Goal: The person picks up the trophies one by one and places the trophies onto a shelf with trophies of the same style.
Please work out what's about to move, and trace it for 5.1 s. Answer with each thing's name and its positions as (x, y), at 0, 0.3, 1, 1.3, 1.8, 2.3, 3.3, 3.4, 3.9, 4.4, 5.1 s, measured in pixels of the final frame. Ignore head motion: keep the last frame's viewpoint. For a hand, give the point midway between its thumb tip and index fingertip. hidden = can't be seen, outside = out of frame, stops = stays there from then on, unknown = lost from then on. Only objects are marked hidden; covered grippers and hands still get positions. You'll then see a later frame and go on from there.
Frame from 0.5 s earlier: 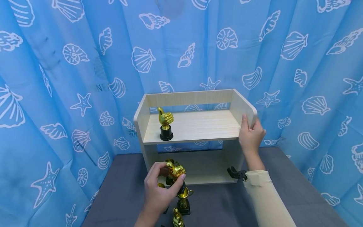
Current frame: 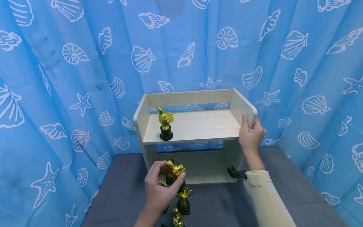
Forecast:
gold thumbs-up trophy: (178, 175) (178, 174) (180, 172) (180, 172) (180, 171) (181, 170) (181, 170) (181, 170) (182, 168) stops

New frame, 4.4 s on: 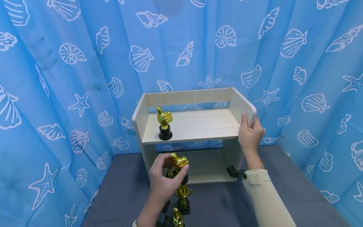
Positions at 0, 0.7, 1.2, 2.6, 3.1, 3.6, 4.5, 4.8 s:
gold thumbs-up trophy: (181, 167) (181, 166) (182, 164) (182, 156) (182, 154) (184, 152) (185, 144) (185, 141)
left hand: (185, 162) (185, 161) (186, 159) (186, 151) (187, 149) (189, 146) (191, 139) (190, 136)

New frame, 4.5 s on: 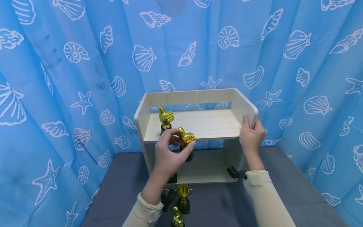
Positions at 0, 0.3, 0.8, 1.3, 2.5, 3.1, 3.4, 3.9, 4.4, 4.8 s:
gold thumbs-up trophy: (187, 143) (186, 140) (186, 135) (188, 131) (194, 124) (195, 123) stops
left hand: (192, 138) (192, 136) (192, 130) (194, 126) (202, 120) stops

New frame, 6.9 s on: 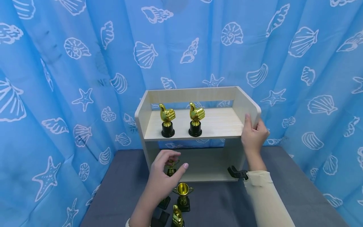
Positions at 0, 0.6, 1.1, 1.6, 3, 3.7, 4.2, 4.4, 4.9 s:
left hand: (188, 159) (186, 181) (184, 191) (184, 200) (183, 209) (184, 212) stops

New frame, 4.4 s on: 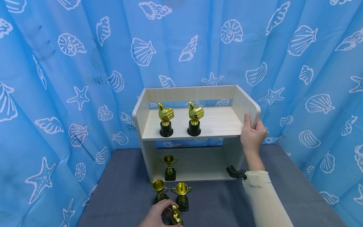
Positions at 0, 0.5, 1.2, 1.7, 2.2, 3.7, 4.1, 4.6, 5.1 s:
gold thumbs-up trophy: (177, 218) (177, 218) (178, 218) (179, 217) (180, 217) (185, 214) (185, 212) stops
left hand: (182, 214) (182, 214) (183, 215) (185, 214) (185, 214) (191, 212) (191, 208) (192, 206) (192, 205)

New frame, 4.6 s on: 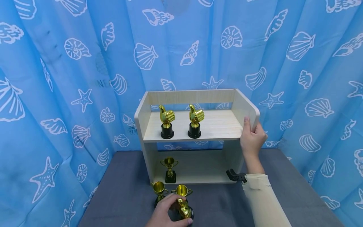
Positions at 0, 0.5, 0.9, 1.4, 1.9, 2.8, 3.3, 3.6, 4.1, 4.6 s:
gold thumbs-up trophy: (185, 211) (185, 210) (185, 209) (186, 208) (186, 206) (189, 201) (190, 200) (190, 199) (190, 195) (190, 193)
left hand: (192, 208) (192, 206) (192, 205) (192, 204) (193, 204) (196, 200) (197, 198) (196, 195) (196, 193) (194, 190)

